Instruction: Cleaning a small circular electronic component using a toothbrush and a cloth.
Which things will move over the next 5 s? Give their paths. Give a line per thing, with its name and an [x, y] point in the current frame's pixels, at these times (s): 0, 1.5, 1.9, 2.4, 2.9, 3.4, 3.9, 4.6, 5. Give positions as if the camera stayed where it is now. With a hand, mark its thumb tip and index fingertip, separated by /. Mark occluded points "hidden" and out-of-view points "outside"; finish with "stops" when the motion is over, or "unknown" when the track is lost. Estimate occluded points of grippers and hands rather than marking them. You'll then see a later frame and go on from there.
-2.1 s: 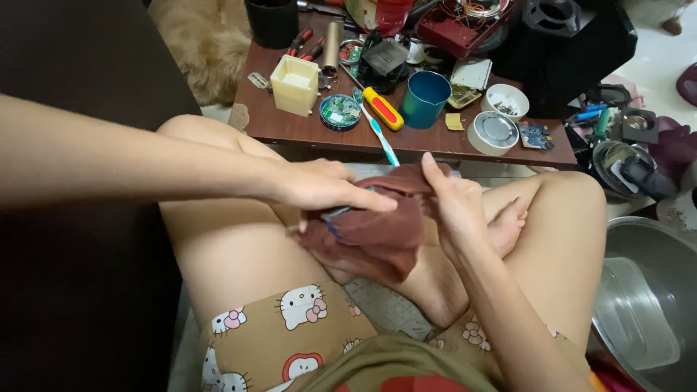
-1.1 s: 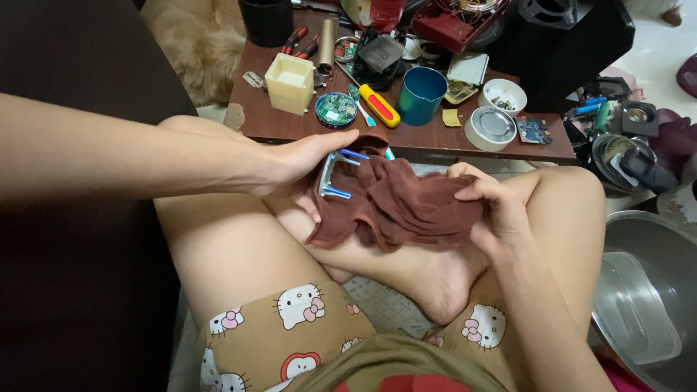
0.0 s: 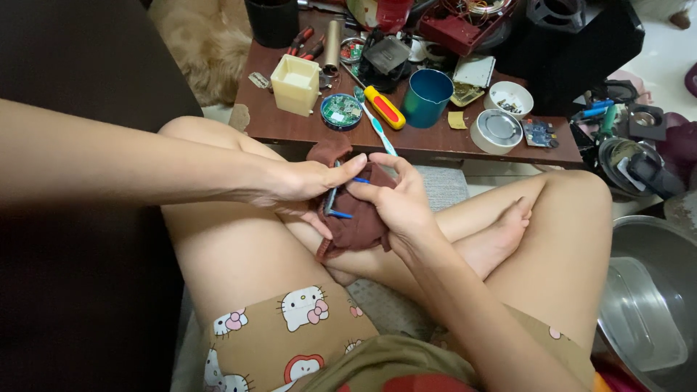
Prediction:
maroon cloth: [354, 218] [371, 213] [366, 208] [364, 214] [378, 217] [396, 206] [361, 198] [358, 219] [368, 221]
round blue and silver speaker grille: [335, 194] [346, 188] [342, 191] [347, 198] [347, 209] [347, 179] [340, 183] [340, 183] [349, 182]
left hand: [363, 159]/[370, 188] [357, 229]/[347, 162] [349, 232]/[341, 155] [357, 237]/[338, 169] [355, 246]/[371, 177] [368, 196]/[379, 175] [365, 146]/[354, 201] [368, 168]/[337, 218] [379, 175]/[346, 217]
right hand: [353, 185]/[369, 157] [372, 186]/[366, 186] [367, 183]/[353, 183] [360, 188]/[346, 189] [357, 198]/[349, 187] [413, 165]/[391, 167] [344, 205]/[350, 177] [332, 206]/[340, 187] [341, 210]/[352, 184]

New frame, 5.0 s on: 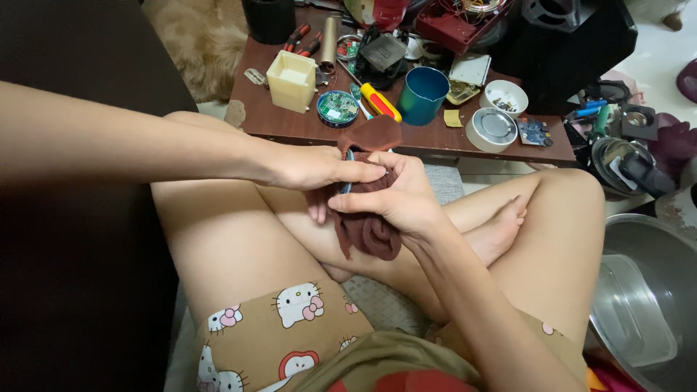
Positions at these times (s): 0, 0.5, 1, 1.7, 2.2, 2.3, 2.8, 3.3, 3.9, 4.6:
maroon cloth: [366, 216] [380, 218] [388, 203] [333, 196] [340, 213] [340, 211] [344, 213] [351, 213] [377, 182] [375, 187]
round blue and silver speaker grille: [347, 176] [352, 184] [311, 178] [311, 223] [326, 220] [327, 219] [331, 219] [338, 217] [363, 163] [369, 158]
left hand: [377, 169]/[344, 211] [381, 175]/[353, 218] [349, 165]/[317, 204] [322, 231]/[341, 208] [257, 194]/[264, 163] [251, 201]/[253, 171] [291, 191]/[285, 163] [274, 191]/[278, 163] [360, 130]/[336, 171] [335, 132]/[336, 122]
right hand: [339, 204]/[350, 178] [352, 211]/[353, 184] [442, 179]/[429, 176] [322, 250]/[324, 160] [354, 220]/[344, 193] [355, 220]/[345, 193] [353, 220]/[348, 194] [357, 215]/[355, 191] [379, 165]/[389, 144] [388, 172]/[400, 139]

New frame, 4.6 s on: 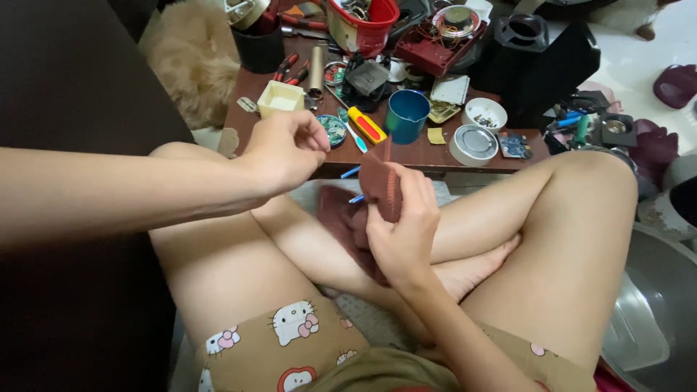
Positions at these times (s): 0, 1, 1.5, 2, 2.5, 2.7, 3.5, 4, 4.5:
maroon cloth: [365, 212] [383, 209] [388, 220] [412, 197] [374, 215] [405, 233] [415, 259] [405, 256] [398, 255]
round blue and silver speaker grille: [357, 185] [356, 191] [353, 193] [359, 197] [358, 233] [386, 223] [389, 254] [385, 225] [393, 218]
left hand: [324, 160]/[324, 150] [357, 166]/[369, 182] [336, 170]/[338, 180] [355, 192]/[354, 195] [352, 270]/[367, 236] [378, 250]/[378, 228] [365, 260]/[368, 226] [364, 232]/[355, 213] [371, 225]/[366, 214]
right hand: [377, 197]/[385, 165] [378, 207]/[381, 179] [396, 210]/[390, 188] [448, 169]/[429, 150] [379, 190]/[358, 187] [423, 182]/[396, 186] [405, 239]/[384, 208] [390, 204]/[386, 195] [414, 180]/[400, 186]

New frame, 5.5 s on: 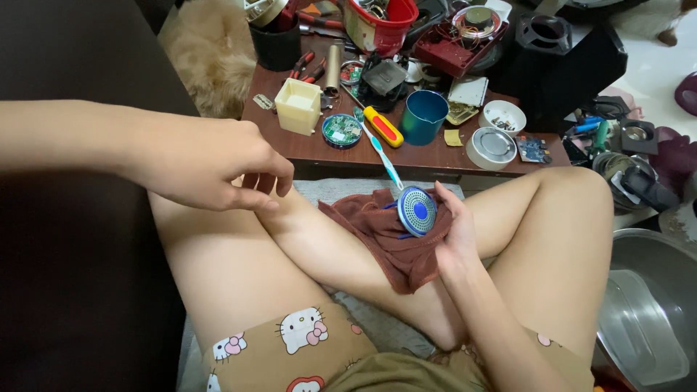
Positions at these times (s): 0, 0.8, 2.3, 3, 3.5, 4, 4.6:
round blue and silver speaker grille: [417, 211] [417, 212] [414, 214] [417, 215] [417, 215] [418, 208] [344, 205]
left hand: [271, 209]/[270, 205] [283, 207]/[278, 198] [266, 208]/[262, 195] [258, 209]/[254, 194] [262, 200]/[258, 186] [276, 215]/[261, 191] [285, 203]/[286, 191]
right hand: [439, 183]/[431, 191] [439, 185]/[432, 188] [435, 186]/[426, 190] [435, 188]/[426, 192] [435, 189]/[425, 192] [434, 183]/[422, 185] [352, 195]/[358, 177]

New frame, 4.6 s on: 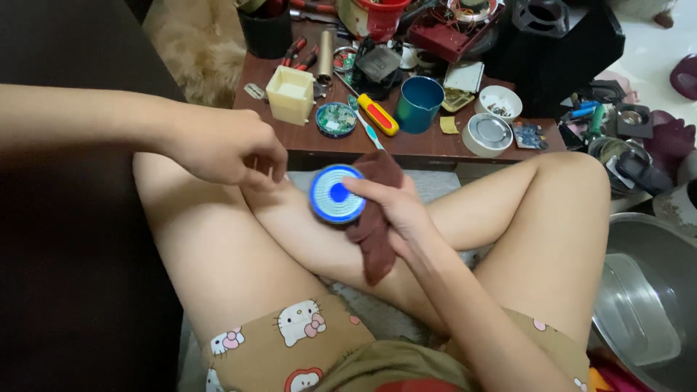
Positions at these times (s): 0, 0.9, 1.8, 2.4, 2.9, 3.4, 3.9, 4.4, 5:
maroon cloth: [374, 223] [386, 223] [386, 225] [386, 225] [387, 225] [385, 225] [377, 226] [375, 232] [391, 232]
round blue and silver speaker grille: [339, 194] [367, 189] [367, 190] [370, 191] [372, 191] [364, 188] [337, 193] [337, 199] [371, 196]
left hand: [278, 192]/[279, 180] [270, 192]/[265, 179] [272, 188]/[270, 178] [275, 208]/[265, 194] [281, 202]/[274, 189] [299, 200]/[298, 179] [324, 189]/[309, 200] [319, 197]/[294, 189] [247, 200]/[241, 190]
right hand: [346, 184]/[353, 165] [382, 176]/[382, 165] [381, 179]/[382, 167] [385, 179]/[381, 170] [386, 178]/[380, 169] [381, 179]/[381, 165] [360, 190]/[351, 169] [370, 187]/[354, 174] [396, 171]/[384, 170]

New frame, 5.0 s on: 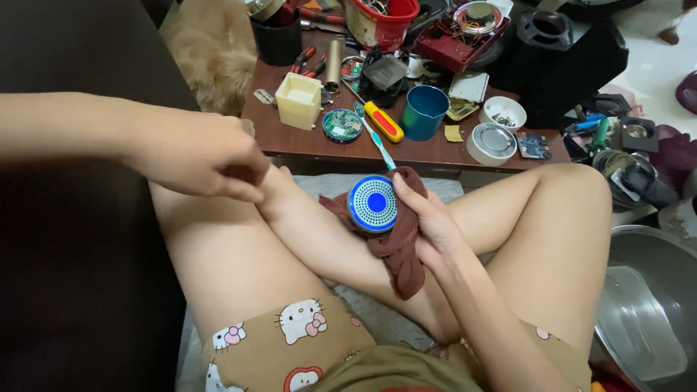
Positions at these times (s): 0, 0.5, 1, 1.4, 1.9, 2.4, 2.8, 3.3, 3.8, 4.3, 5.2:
maroon cloth: [394, 237] [395, 238] [393, 234] [379, 235] [376, 234] [380, 234] [402, 219] [364, 239] [369, 240] [390, 231] [392, 232]
round blue and silver speaker grille: [375, 203] [373, 205] [365, 200] [333, 207] [331, 206] [336, 204] [338, 191] [324, 218] [332, 212] [382, 184] [382, 186]
left hand: [256, 203]/[250, 194] [282, 217]/[271, 203] [282, 222]/[271, 209] [306, 216]/[316, 192] [313, 212]/[325, 215] [316, 210]/[324, 216] [317, 200]/[319, 211] [303, 226]/[306, 216] [311, 224]/[323, 206] [274, 192]/[275, 185] [291, 219]/[285, 206]
right hand: [399, 178]/[388, 178] [398, 178]/[385, 179] [397, 180]/[383, 176] [364, 208]/[354, 182] [367, 202]/[361, 183] [372, 199]/[369, 184] [430, 166]/[400, 166] [342, 217]/[327, 194] [356, 207]/[345, 192] [412, 175]/[401, 165] [413, 172]/[402, 166]

